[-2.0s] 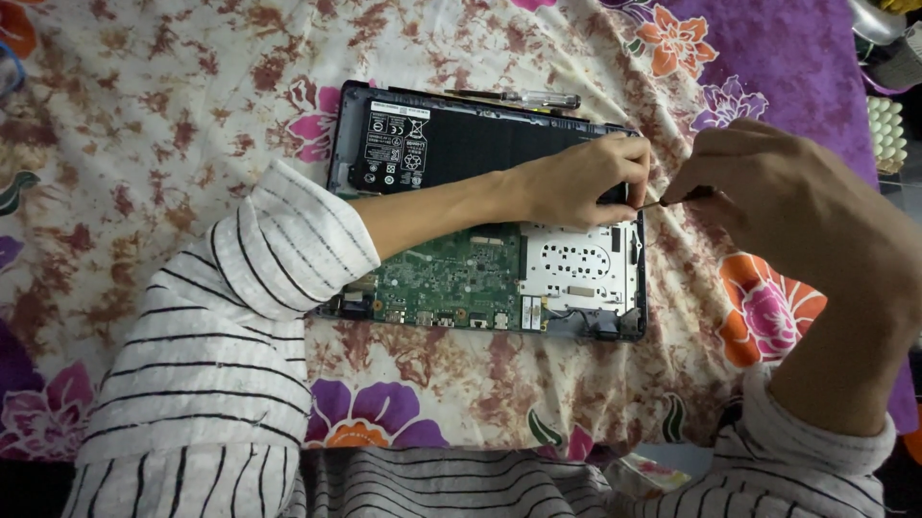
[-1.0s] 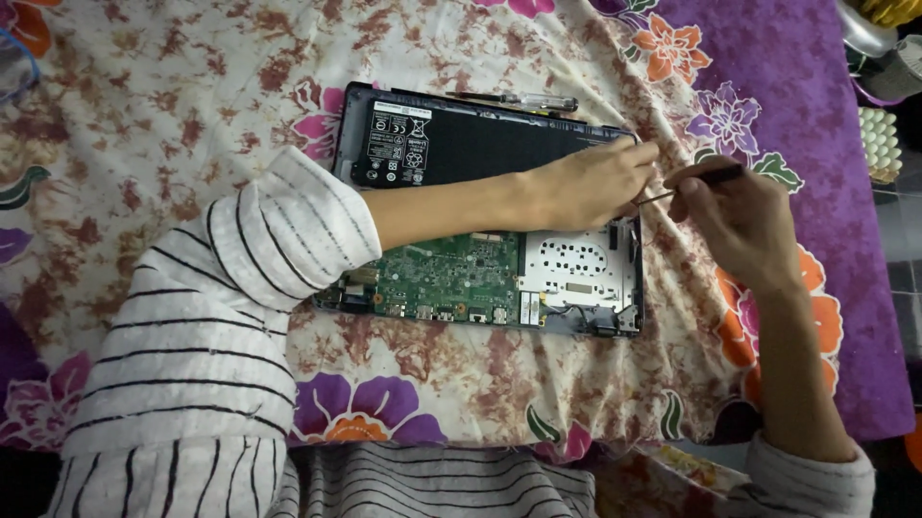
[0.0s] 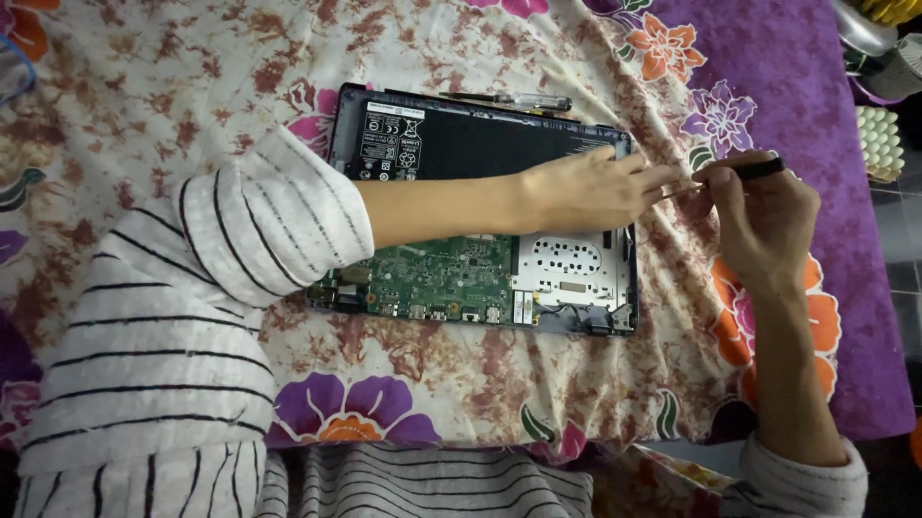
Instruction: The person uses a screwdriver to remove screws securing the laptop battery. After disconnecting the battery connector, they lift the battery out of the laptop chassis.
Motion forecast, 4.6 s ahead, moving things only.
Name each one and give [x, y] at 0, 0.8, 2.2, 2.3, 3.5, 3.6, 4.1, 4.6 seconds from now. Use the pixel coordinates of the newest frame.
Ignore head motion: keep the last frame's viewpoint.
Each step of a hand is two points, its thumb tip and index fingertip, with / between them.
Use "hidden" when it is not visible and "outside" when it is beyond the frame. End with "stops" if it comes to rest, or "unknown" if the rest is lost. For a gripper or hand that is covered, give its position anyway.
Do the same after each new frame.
black-handled screwdriver: [720, 177] [704, 186] [710, 187] [711, 186] [688, 194] [679, 195] stops
left hand: [609, 201]/[624, 196] [600, 185]/[614, 206] [602, 189]/[628, 192] [616, 185]/[625, 195] [595, 182]/[615, 192] [601, 194]/[618, 198] [590, 195]/[610, 199] [590, 194]/[608, 201]
right hand: [714, 165]/[700, 174] [695, 174]/[685, 190] [698, 176]/[685, 191] [697, 174]/[684, 190] [676, 185]/[665, 193] [666, 191]/[658, 193] [660, 187]/[656, 191] [664, 191]/[652, 199]

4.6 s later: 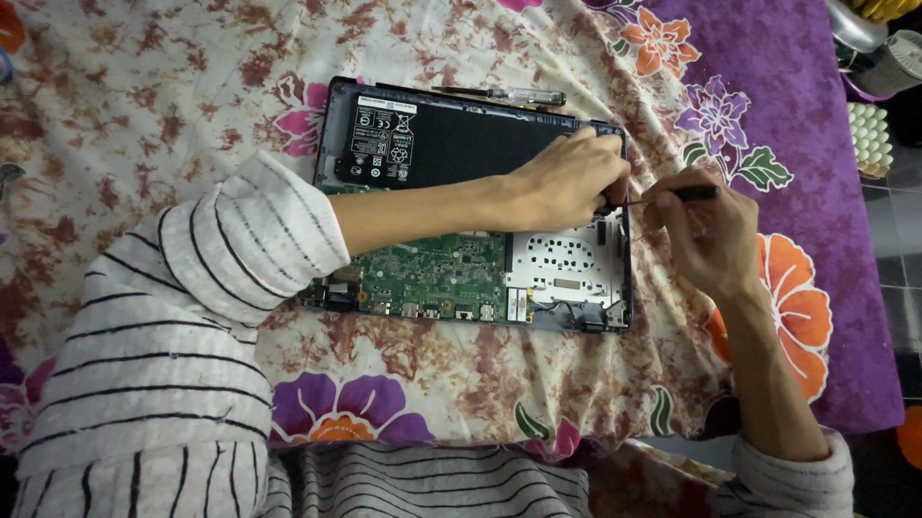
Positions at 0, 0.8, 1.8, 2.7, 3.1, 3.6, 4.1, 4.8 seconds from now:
black-handled screwdriver: [671, 196] [670, 192] [684, 174] [709, 205] [696, 219] [683, 234] [679, 233] [510, 208]
left hand: [588, 192]/[606, 199] [593, 199]/[617, 188] [593, 185]/[620, 178] [509, 68]/[535, 5] [490, 139]/[476, 144] [466, 278]/[470, 262] [455, 287]/[455, 277] [370, 177]/[378, 176]
right hand: [663, 189]/[651, 197] [661, 192]/[658, 184] [674, 165]/[678, 164] [714, 190]/[713, 196] [697, 205]/[698, 209] [680, 219]/[682, 224] [672, 224]/[680, 227] [499, 223]/[503, 214]

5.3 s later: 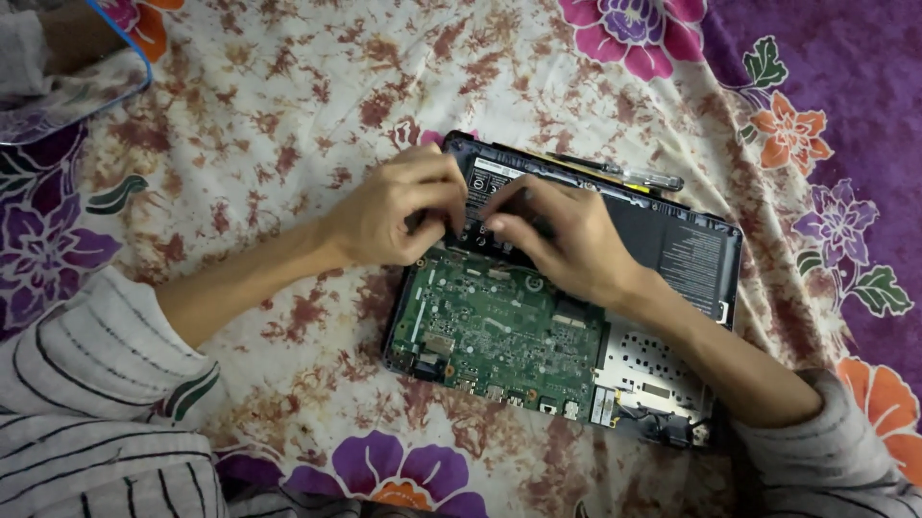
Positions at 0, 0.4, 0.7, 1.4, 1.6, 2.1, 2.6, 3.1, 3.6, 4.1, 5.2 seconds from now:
black-handled screwdriver: [494, 219] [467, 210] [472, 210] [449, 211] [457, 206] [457, 204] [449, 210] [448, 205] [444, 204] stops
left hand: [445, 208]/[448, 225] [427, 203]/[432, 229] [431, 205]/[434, 231] [445, 221]/[445, 224] [447, 236]/[440, 236] [442, 242]/[440, 238] [442, 248]/[437, 233] [442, 240]/[460, 212] [444, 248]/[454, 212] [448, 245]/[439, 225] [440, 240]/[427, 219]
right hand: [493, 222]/[486, 212] [459, 223]/[446, 216] [464, 219]/[448, 216] [435, 224]/[435, 224] [445, 224]/[442, 225] [441, 222]/[441, 194] [433, 228]/[426, 191] [442, 213]/[416, 173] [445, 215]/[426, 177] [441, 221]/[428, 184] [441, 217]/[416, 189]

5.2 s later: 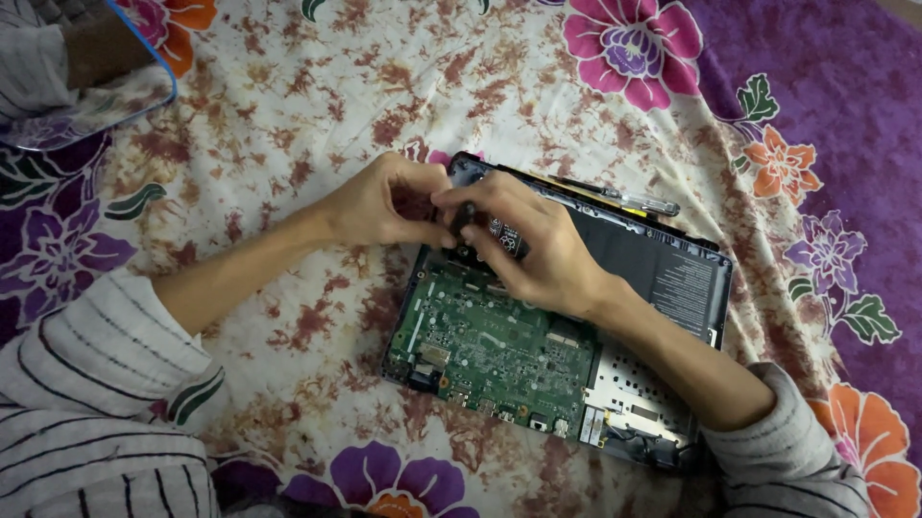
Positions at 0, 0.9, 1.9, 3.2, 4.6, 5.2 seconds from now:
black-handled screwdriver: [462, 219] [466, 212] [465, 221] [491, 185] [477, 204] [683, 185]
left hand: [455, 249]/[443, 228] [450, 250]/[450, 228] [465, 222]/[452, 208] [433, 225]/[445, 221] [436, 244]/[416, 244] [497, 330]/[506, 313]
right hand: [461, 225]/[440, 199] [459, 226]/[447, 186] [465, 230]/[454, 220] [475, 206]/[487, 210] [454, 221]/[461, 214] [665, 195]/[666, 184]

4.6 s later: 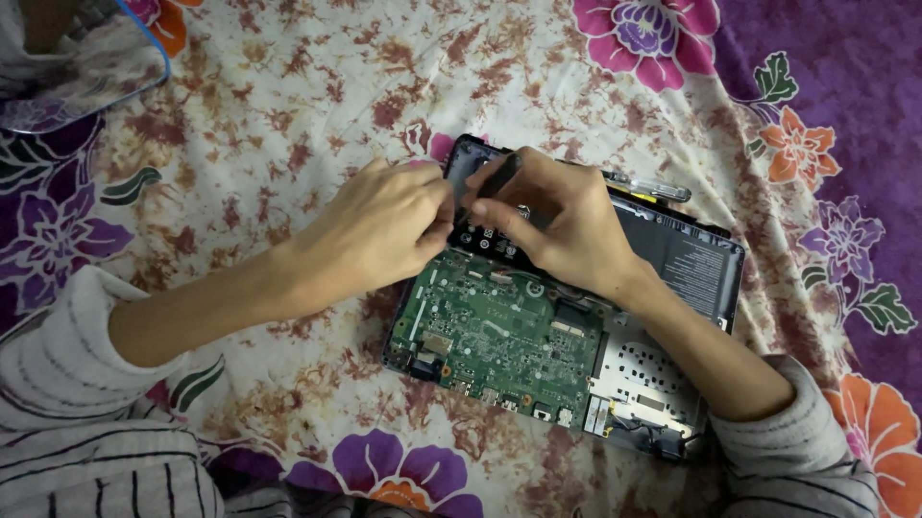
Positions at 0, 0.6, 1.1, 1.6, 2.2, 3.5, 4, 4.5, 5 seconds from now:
black-handled screwdriver: [487, 189] [706, 168] [775, 192] [758, 215] [762, 216] [639, 358] [643, 364] [662, 362] [662, 362]
left hand: [442, 231]/[422, 231] [505, 320]/[515, 302] [492, 311]/[518, 301] [546, 177]/[560, 166] [469, 252]/[511, 137] [529, 268]/[531, 251] [540, 275]/[542, 256] [515, 280]/[513, 264] [517, 278]/[522, 268]
right hand: [463, 207]/[470, 199] [686, 179]/[687, 167] [760, 190]/[756, 190] [767, 198]/[737, 209] [776, 205]/[738, 211] [642, 378]/[616, 356] [632, 374]/[626, 355] [554, 282]/[561, 272] [556, 272]/[562, 266]

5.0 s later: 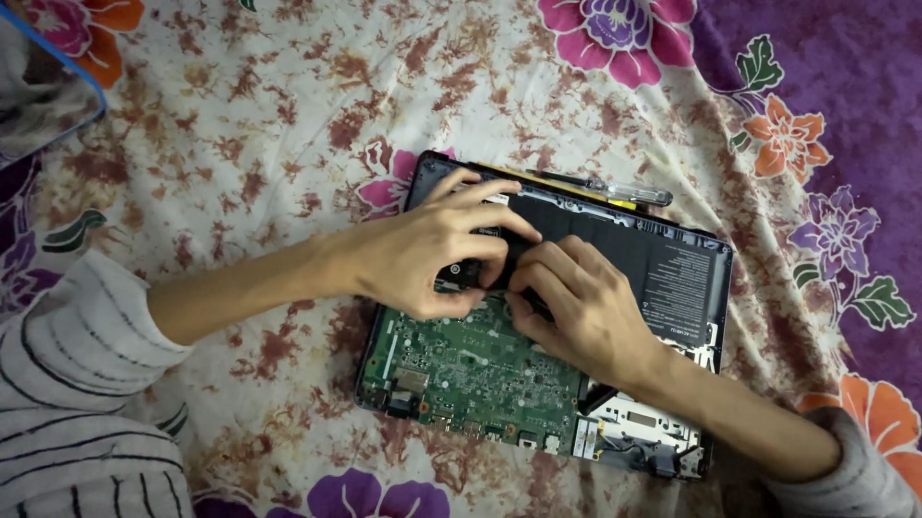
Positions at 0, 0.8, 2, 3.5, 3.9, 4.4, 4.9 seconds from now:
flat black laptop battery: [571, 233] [571, 233] [571, 233] [596, 244] [614, 222] [619, 187] [608, 281]
left hand: [473, 298]/[478, 287] [450, 309]/[457, 295] [545, 293]/[598, 265] [472, 271]/[512, 201] [496, 207]/[524, 172] [482, 164]/[479, 119] [461, 216]/[448, 168]
right hand: [514, 289]/[518, 284] [499, 298]/[506, 289] [503, 314]/[501, 291] [654, 322]/[663, 240] [727, 279]/[703, 231] [778, 199]/[775, 191] [771, 266]/[738, 278]

